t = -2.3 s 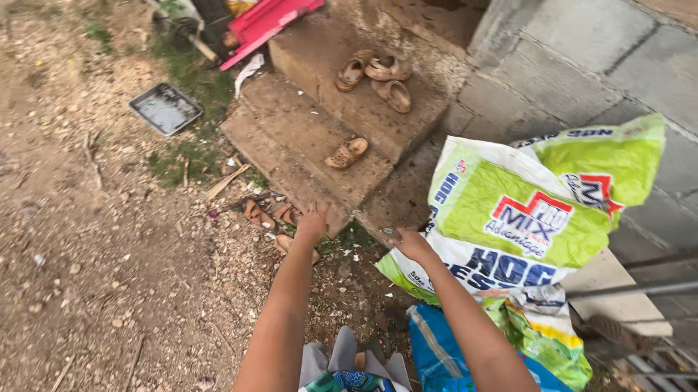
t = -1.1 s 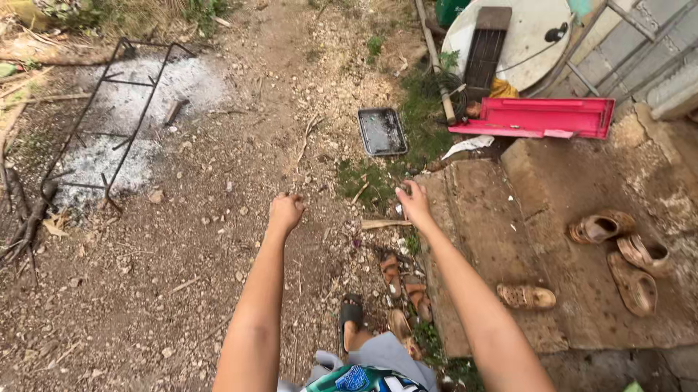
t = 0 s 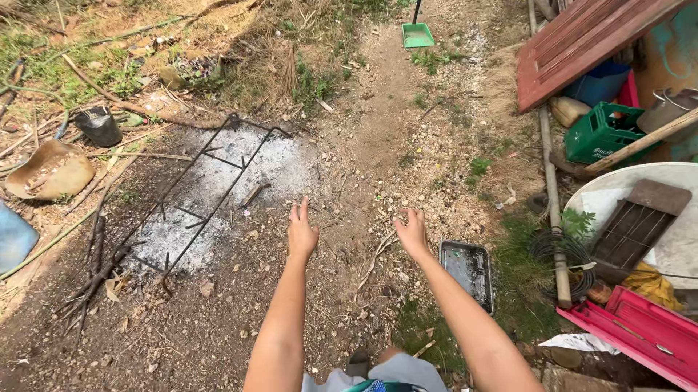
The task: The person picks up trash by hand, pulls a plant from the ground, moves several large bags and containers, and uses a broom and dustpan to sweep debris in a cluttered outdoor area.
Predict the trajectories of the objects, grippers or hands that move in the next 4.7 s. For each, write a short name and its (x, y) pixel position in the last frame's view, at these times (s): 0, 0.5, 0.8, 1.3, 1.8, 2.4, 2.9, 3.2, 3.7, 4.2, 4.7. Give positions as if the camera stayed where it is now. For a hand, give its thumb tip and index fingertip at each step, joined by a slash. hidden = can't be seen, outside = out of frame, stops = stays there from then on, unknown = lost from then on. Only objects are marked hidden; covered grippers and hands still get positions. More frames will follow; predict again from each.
brown stick broom: (289, 72) (289, 72) (289, 72) (289, 72) (289, 72) (289, 72) (289, 72) (289, 72) (289, 72) (288, 72) (287, 17)
left hand: (311, 231)/(302, 199) (329, 119)/(309, 87) (316, 84)/(302, 54) (303, 50)/(287, 26) (317, 20)/(303, 0) (302, 2)/outside outside outside (292, 34)/(282, 36) (291, 58)/(288, 63) (280, 8)/(284, 12)
right hand: (393, 223)/(399, 214) (373, 116)/(379, 103) (376, 75)/(383, 61) (372, 39)/(377, 27) (361, 8)/outside outside outside outside (295, 15)/(290, 13) (305, 38)/(302, 37) outside

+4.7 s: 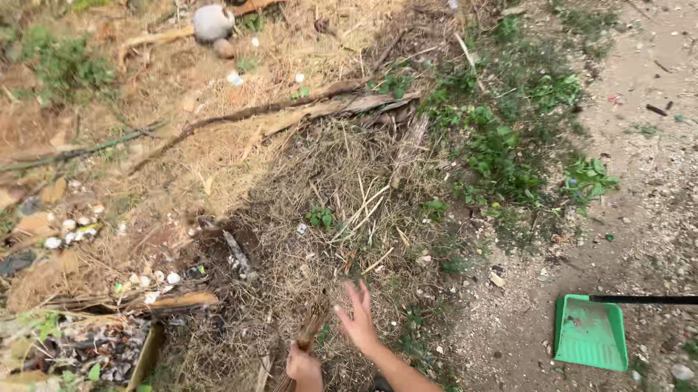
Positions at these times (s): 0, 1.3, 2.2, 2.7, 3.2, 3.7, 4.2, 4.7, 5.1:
brown stick broom: (294, 365) outside outside outside outside outside outside outside outside
green dustpan with long black handle: (590, 331) (590, 331) (569, 314) outside outside outside outside outside outside
left hand: (284, 333)/(293, 336) (692, 152)/(694, 163) (694, 120)/(686, 120) outside outside outside outside outside outside
right hand: (331, 305)/(340, 280) outside outside outside outside outside outside outside outside

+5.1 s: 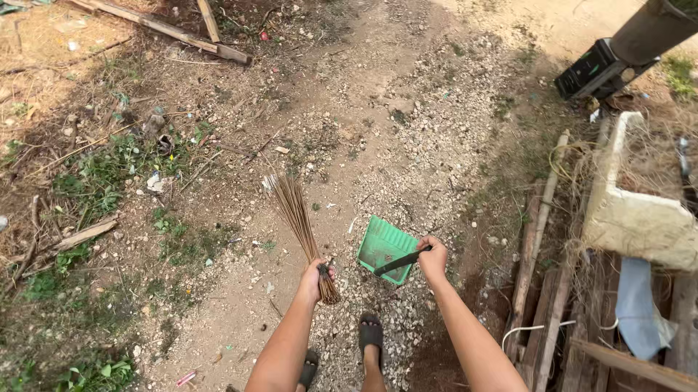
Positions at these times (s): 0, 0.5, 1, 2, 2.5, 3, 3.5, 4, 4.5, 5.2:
brown stick broom: (302, 232) (422, 241) (341, 238) (296, 274) (295, 211) (304, 199) (324, 162) (271, 167) (204, 202) (149, 221)
green dustpan with long black handle: (388, 249) (439, 171) (431, 154) (350, 162) (347, 160) (346, 155) (341, 149) (331, 148) stops
left hand: (323, 253)/(331, 261) (436, 269)/(428, 266) (375, 268)/(360, 264) (309, 308)/(295, 301) (339, 226)/(334, 228) (312, 215)/(301, 219) (340, 184)/(327, 182) (310, 180)/(297, 183) (236, 218)/(216, 224) (224, 225)/(206, 233)
right hand: (422, 252)/(418, 245) (458, 186)/(456, 180) (447, 184)/(444, 180) (363, 161)/(355, 161) (374, 148)/(370, 150) (379, 143)/(376, 144) (368, 135)/(362, 135) (359, 131)/(355, 132) (361, 131)/(356, 132) (345, 132)/(340, 133)

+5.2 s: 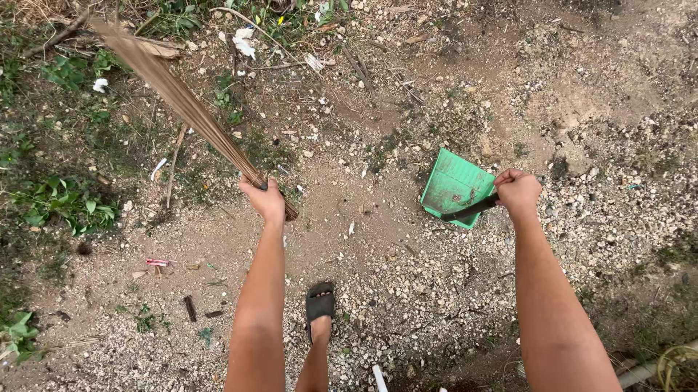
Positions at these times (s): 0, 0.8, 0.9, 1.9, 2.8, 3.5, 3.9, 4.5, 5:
brown stick broom: (196, 118) (222, 154) (235, 150) (307, 108) (334, 50) (344, 56) outside (527, 18) (464, 8)
green dustpan with long black handle: (458, 188) (478, 192) (485, 196) (505, 182) (534, 33) (565, 25) outside outside outside
left hand: (276, 180)/(251, 173) (307, 208)/(283, 203) (307, 195)/(279, 193) (357, 155)/(359, 161) (379, 87)/(356, 83) (388, 103)/(371, 94) (582, 12)/(569, 4) (562, 51)/(545, 51) (474, 37)/(461, 39)
right hand: (501, 185)/(494, 183) (520, 190)/(512, 186) (523, 191)/(513, 188) (534, 150)/(522, 150) (627, 32)/(619, 35) outside outside outside outside

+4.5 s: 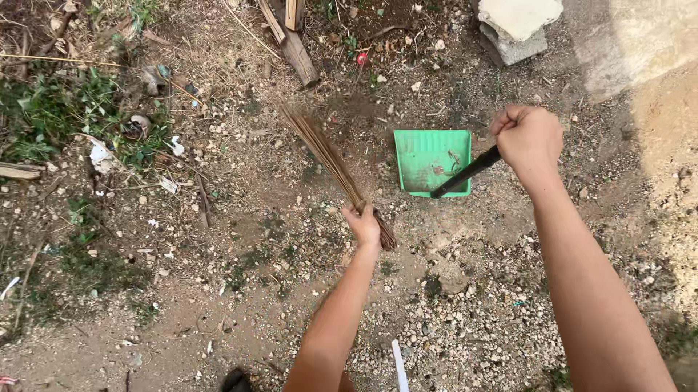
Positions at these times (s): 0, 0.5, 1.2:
brown stick broom: (336, 171) (274, 159) (220, 252)
green dustpan with long black handle: (433, 162) (411, 136) (221, 140)
left hand: (371, 205)/(358, 203) (285, 187)/(273, 186) (222, 288)/(208, 277)
right hand: (514, 125)/(497, 127) (475, 130)/(462, 132) (271, 101)/(260, 106)

